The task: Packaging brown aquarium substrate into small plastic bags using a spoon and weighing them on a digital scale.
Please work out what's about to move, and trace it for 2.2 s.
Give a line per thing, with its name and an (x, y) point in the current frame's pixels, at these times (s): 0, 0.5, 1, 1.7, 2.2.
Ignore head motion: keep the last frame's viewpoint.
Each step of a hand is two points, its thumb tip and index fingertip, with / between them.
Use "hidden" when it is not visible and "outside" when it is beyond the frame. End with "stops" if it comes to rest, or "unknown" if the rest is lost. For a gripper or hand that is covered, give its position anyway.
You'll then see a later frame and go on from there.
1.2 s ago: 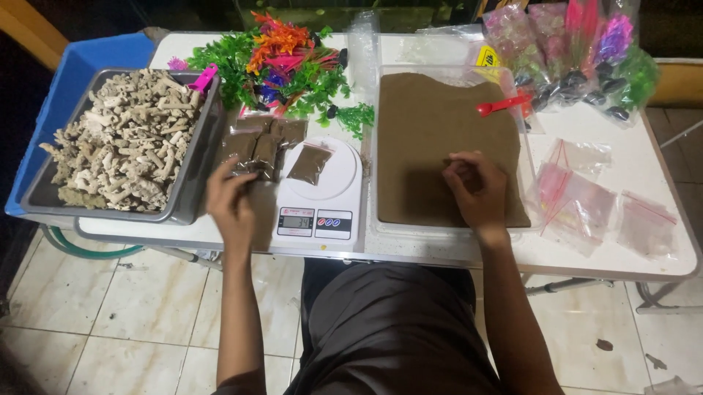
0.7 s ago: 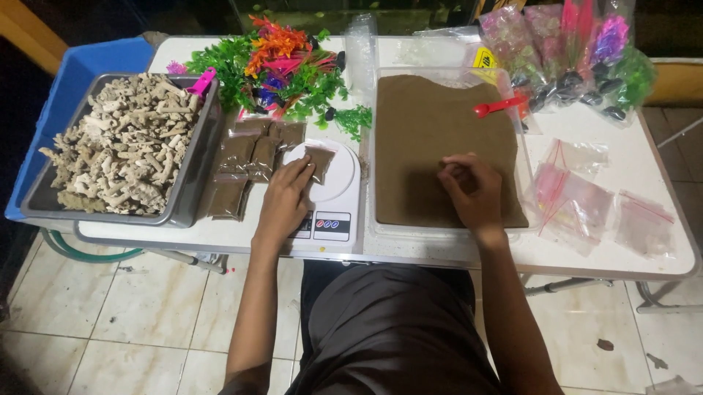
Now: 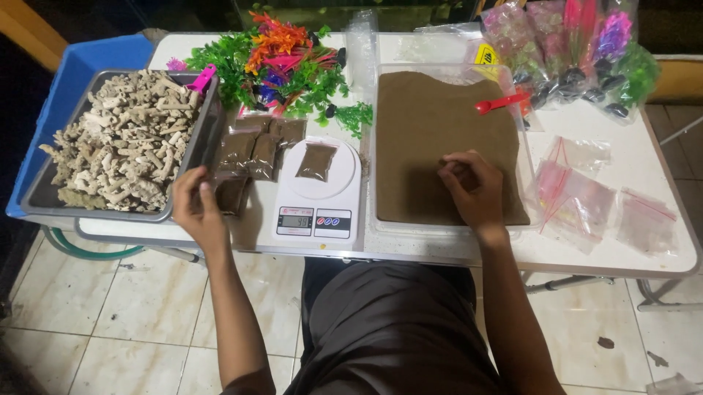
small plastic bag of brown substrate: (316, 161) (316, 161) (316, 161) (293, 170) (258, 205)
left hand: (207, 182)/(206, 170) (214, 182)/(216, 173) (300, 186)/(299, 166) (296, 189)/(296, 181) (265, 226)/(265, 205)

